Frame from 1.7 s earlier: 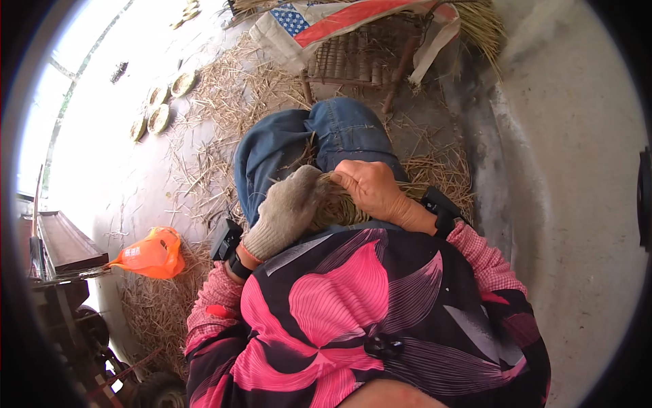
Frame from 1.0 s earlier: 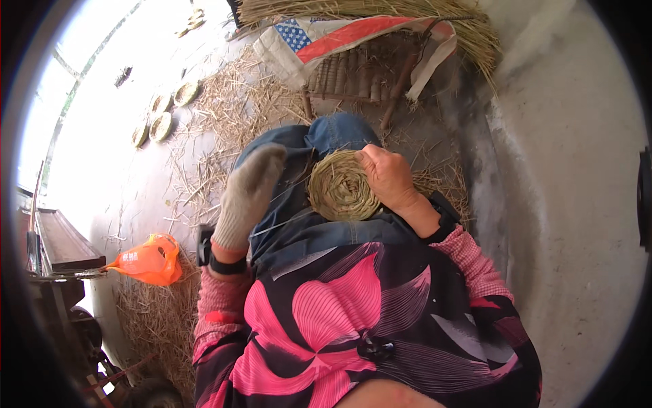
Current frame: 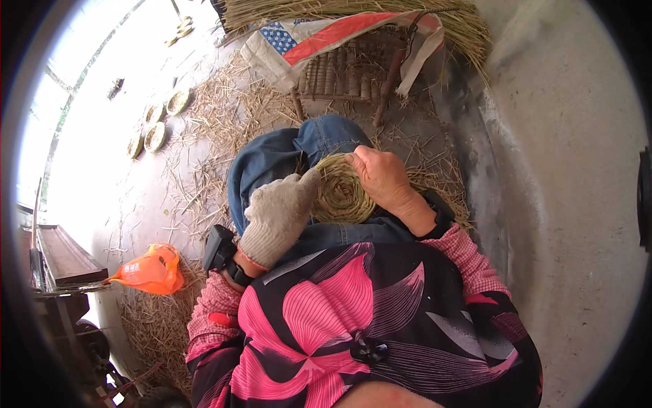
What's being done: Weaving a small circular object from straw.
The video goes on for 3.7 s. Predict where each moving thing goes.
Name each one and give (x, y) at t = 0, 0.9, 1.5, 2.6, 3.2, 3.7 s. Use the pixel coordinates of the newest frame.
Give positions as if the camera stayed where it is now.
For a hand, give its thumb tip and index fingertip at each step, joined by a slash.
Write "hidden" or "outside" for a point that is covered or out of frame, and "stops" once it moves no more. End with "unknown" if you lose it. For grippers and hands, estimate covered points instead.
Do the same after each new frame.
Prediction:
small coiled straw basket: (341, 190) (345, 190) (336, 202) (350, 160) (529, 123) (339, 177)
left hand: (308, 194)/(309, 186) (322, 192)/(318, 185) (316, 176)/(314, 173) (274, 85)/(285, 75) (143, 249)/(142, 251) (300, 164)/(307, 124)
right hand: (348, 157)/(360, 162) (350, 158)/(363, 159) (341, 179)/(353, 173) (356, 132)/(362, 124) (518, 113)/(509, 109) (336, 120)/(337, 131)

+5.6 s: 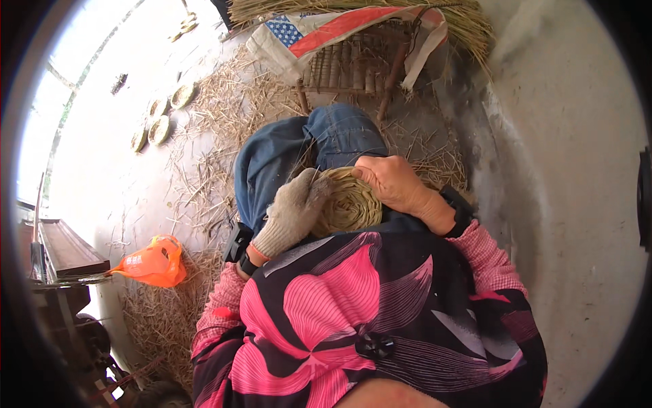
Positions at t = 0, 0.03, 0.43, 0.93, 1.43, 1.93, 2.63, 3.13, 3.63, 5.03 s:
small coiled straw basket: (346, 202) (346, 203) (345, 204) (340, 206) (348, 181) (348, 184) (351, 183) (356, 183) (349, 186) (369, 148)
long metal needle with thread: hidden hidden (336, 170) hidden hidden hidden hidden (373, 133) (360, 137) (262, 49)
left hand: (325, 184)/(320, 180) (325, 184)/(320, 179) (336, 179)/(332, 172) (318, 177)/(317, 172) (232, 178)/(237, 167) (310, 188)/(309, 178) (318, 178)/(317, 174) (286, 160)/(286, 135) (332, 170)/(323, 166) (277, 81)/(288, 82)
right hand: (352, 174)/(360, 172) (351, 174)/(360, 172) (349, 169)/(360, 165) (341, 169)/(354, 172) (357, 146)/(370, 152) (354, 151)/(367, 157) (357, 150)/(370, 154) (373, 156)/(380, 149) (359, 159)/(368, 154) (371, 115)/(378, 116)

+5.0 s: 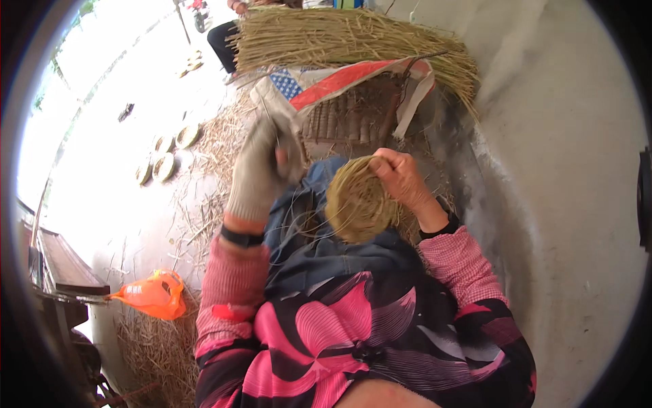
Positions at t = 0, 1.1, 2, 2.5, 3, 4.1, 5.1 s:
small coiled straw basket: (362, 200) (350, 201) (340, 241) (344, 243) (338, 246) (344, 235) (344, 237)
long metal needle with thread: (268, 112) hidden hidden (336, 210) (318, 212) hidden (356, 190)
left hand: (281, 143)/(290, 143) (306, 176)/(309, 143) (289, 179)/(290, 195) (332, 226)/(327, 217) (318, 226)/(314, 222) (314, 232)/(315, 224) (301, 214)/(311, 199)
right hand: (363, 170)/(369, 170) (348, 142)/(346, 162) (337, 209)/(349, 214) (351, 217)/(357, 209) (339, 216)/(348, 216) (344, 204)/(357, 207) (355, 217)/(362, 206)

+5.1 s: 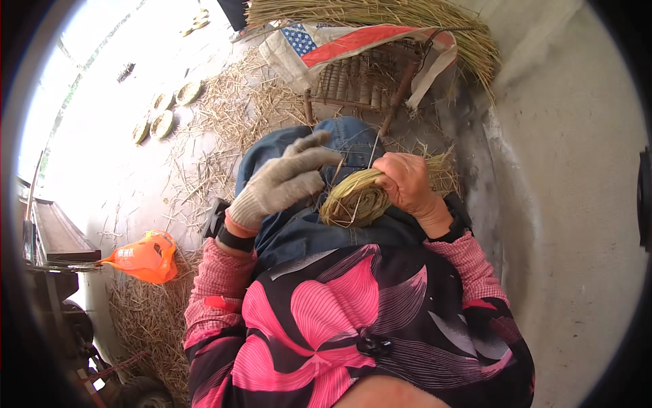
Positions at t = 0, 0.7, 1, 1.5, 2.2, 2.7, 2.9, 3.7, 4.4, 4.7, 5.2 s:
small coiled straw basket: (356, 199) (361, 194) (367, 194) (367, 186) (370, 180) (490, 135) (516, 137) (365, 179) (352, 205) (358, 206) (351, 207)
long metal needle with thread: (374, 150) (376, 145) (384, 142) (398, 138) (279, 79) (286, 90) (290, 96) (301, 113) (297, 175) (349, 167) (329, 171)
left hand: (312, 170)/(323, 155) (347, 201)/(351, 177) (344, 197)/(352, 180) (260, 159)/(257, 130) (272, 60)/(271, 68) (190, 160)/(190, 160) (142, 207)/(140, 210) (299, 117)/(294, 127) (288, 129)/(291, 145) (352, 181)/(339, 172) (336, 188)/(329, 178)
right hand: (370, 178)/(378, 168) (363, 163)/(375, 164) (361, 162)/(380, 168) (365, 162)/(391, 163) (364, 161)/(383, 153) (488, 117)/(479, 129) (508, 119)/(501, 132) (368, 141)/(381, 151) (358, 169)/(369, 179) (355, 172)/(364, 170) (360, 177)/(370, 183)

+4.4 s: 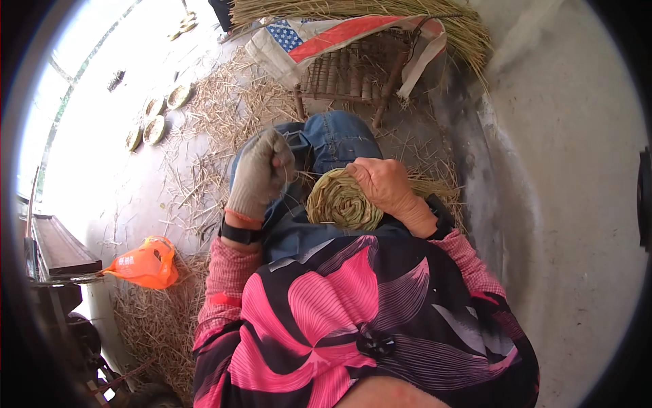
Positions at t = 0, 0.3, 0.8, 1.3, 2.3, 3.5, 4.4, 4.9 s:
small coiled straw basket: (344, 201) (350, 201) (343, 203) (351, 185) (353, 189) (348, 188) (367, 165) (516, 134)
long metal needle with thread: (286, 173) (339, 162) (319, 168) hidden hidden (357, 139) hidden hidden
left hand: (275, 128)/(278, 144) (342, 177)/(329, 168) (327, 184)/(319, 174) (203, 175)/(205, 181) (322, 179)/(318, 173) (334, 204)/(335, 195) (273, 85)/(281, 84) (142, 221)/(142, 222)
right hand: (348, 164)/(361, 173) (345, 167)/(355, 164) (350, 171)/(362, 177) (362, 150)/(374, 158) (359, 152)/(373, 158) (343, 164)/(361, 161) (368, 136)/(372, 131) (512, 123)/(502, 128)

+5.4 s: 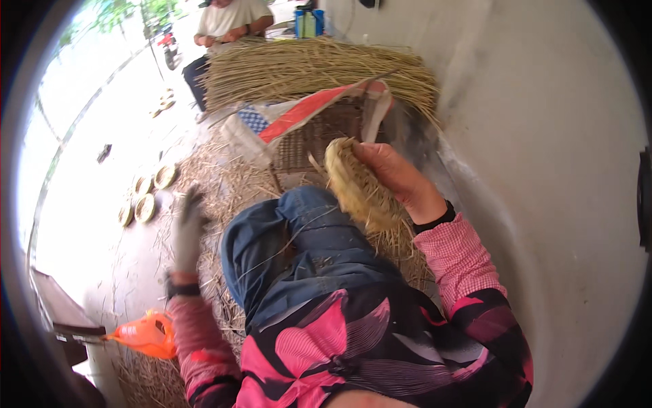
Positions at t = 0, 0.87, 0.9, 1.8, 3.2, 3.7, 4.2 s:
small coiled straw basket: (362, 186) (323, 257) (323, 257) (325, 261) (326, 252) (328, 257) (326, 260)
long metal needle with thread: hidden hidden hidden (304, 235) hidden hidden (342, 224)
left hand: (195, 212)/(193, 196) (269, 199)/(278, 212) (265, 200)/(273, 213) (310, 243)/(303, 239) (291, 258)/(292, 249) (296, 255)/(295, 248) (282, 249)/(287, 236)
right hand: (356, 140)/(338, 157) (316, 224)/(330, 229) (316, 225)/(330, 230) (329, 233)/(336, 227) (325, 224)/(339, 225) (323, 231)/(338, 229) (335, 248)/(343, 233)

